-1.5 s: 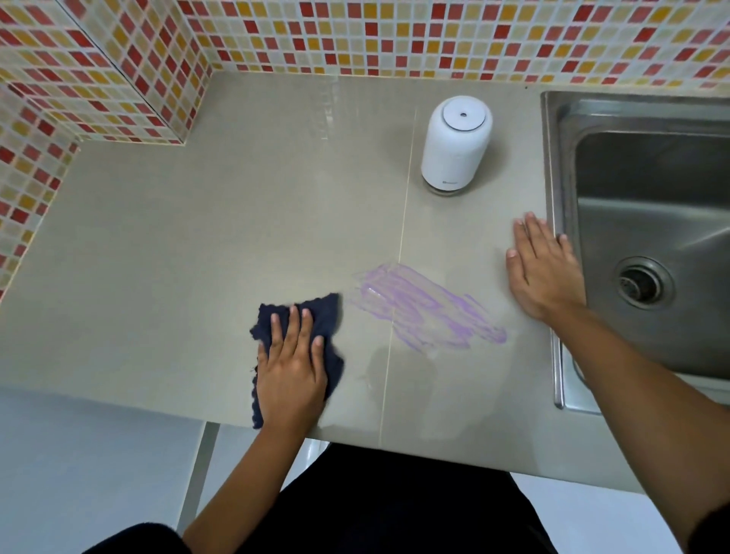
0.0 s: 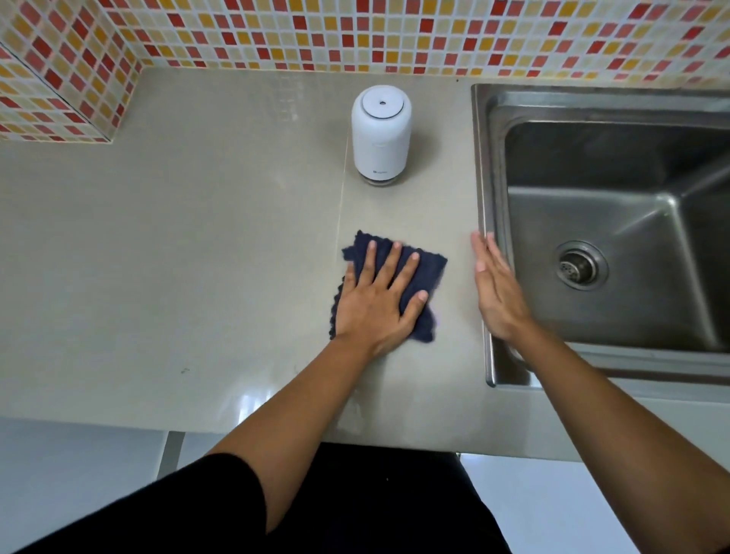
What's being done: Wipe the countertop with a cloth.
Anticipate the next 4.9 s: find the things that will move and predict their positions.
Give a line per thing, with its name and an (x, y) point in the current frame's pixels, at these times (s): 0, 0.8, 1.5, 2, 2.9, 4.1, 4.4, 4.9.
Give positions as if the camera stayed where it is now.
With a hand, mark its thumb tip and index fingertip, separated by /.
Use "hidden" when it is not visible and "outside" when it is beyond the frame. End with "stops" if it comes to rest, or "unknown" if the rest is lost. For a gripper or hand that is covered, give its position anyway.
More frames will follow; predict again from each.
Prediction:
dark blue cloth: (390, 288) (407, 395) (375, 361) (256, 423) (339, 367) (571, 432) (615, 318) (726, 259)
left hand: (426, 296)/(418, 255) (421, 419)/(423, 385) (401, 360)/(383, 336) (264, 436)/(251, 407) (363, 362)/(353, 322) (606, 442)/(558, 374) (638, 290)/(597, 250) (595, 237)/(564, 180)
right hand: (480, 256)/(475, 230) (479, 265)/(478, 234) (477, 295)/(483, 257) (407, 332)/(402, 283) (448, 291)/(447, 250) (641, 306)/(608, 295) (653, 327)/(653, 331) outside

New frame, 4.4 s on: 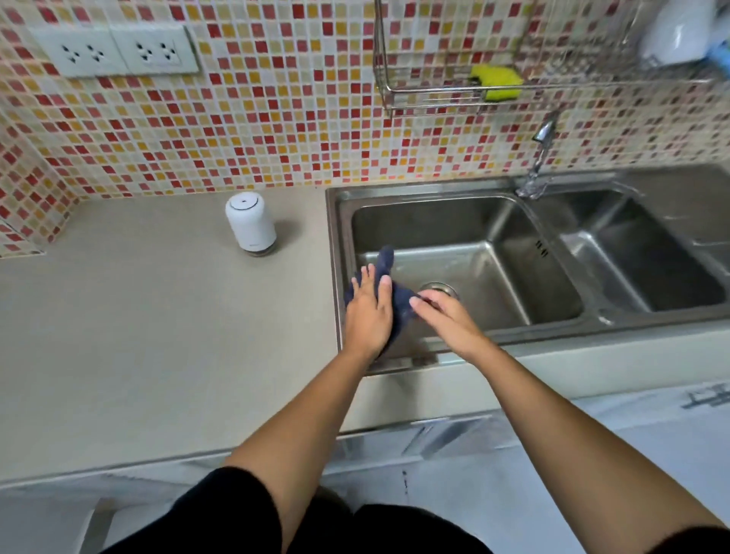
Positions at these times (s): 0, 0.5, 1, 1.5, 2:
dark blue cloth: (388, 299) (405, 247) (410, 175) outside (435, 83)
left hand: (387, 277)/(373, 263) (360, 253)/(342, 226) (379, 150)/(378, 150) outside (415, 49)/(404, 46)
right hand: (409, 300)/(408, 302) (398, 221)/(393, 217) (443, 136)/(440, 129) outside (468, 47)/(473, 51)

